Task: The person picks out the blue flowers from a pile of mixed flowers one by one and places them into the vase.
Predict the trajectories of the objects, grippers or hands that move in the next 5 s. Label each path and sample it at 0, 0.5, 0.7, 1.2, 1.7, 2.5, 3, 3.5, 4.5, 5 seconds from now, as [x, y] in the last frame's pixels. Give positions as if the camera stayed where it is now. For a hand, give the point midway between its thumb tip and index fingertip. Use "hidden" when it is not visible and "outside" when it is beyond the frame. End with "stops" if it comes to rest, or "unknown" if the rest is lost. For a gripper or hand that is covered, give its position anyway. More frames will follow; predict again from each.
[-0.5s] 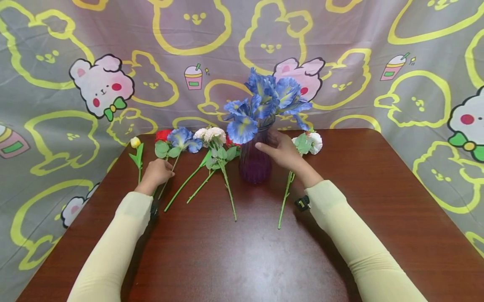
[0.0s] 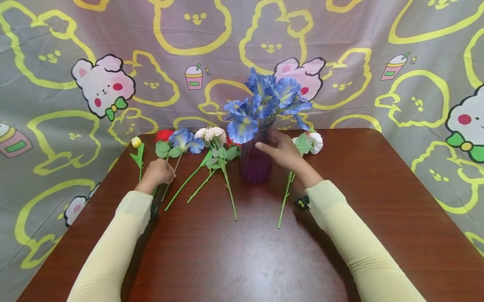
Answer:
blue artificial iris flower: [184, 143] [186, 140] [184, 137] [182, 122] [187, 104] [210, 107] [239, 125] [270, 135] [286, 134] [294, 129]
left hand: [172, 177] [175, 175] [174, 174] [179, 165] [193, 155] [215, 153] [233, 160] [248, 167] [258, 170] [257, 166]
right hand: [260, 135] [258, 136] [258, 136] [258, 135] [257, 137] [264, 137] [258, 144] [265, 146] unknown

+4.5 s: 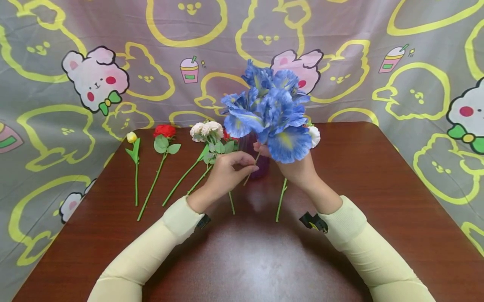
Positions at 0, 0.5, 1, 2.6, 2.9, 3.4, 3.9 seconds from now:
blue artificial iris flower: [283, 129] [292, 124] [303, 114] hidden [378, 71] [323, 78] [290, 91]
left hand: [255, 166] [254, 161] [243, 140] [249, 141] stops

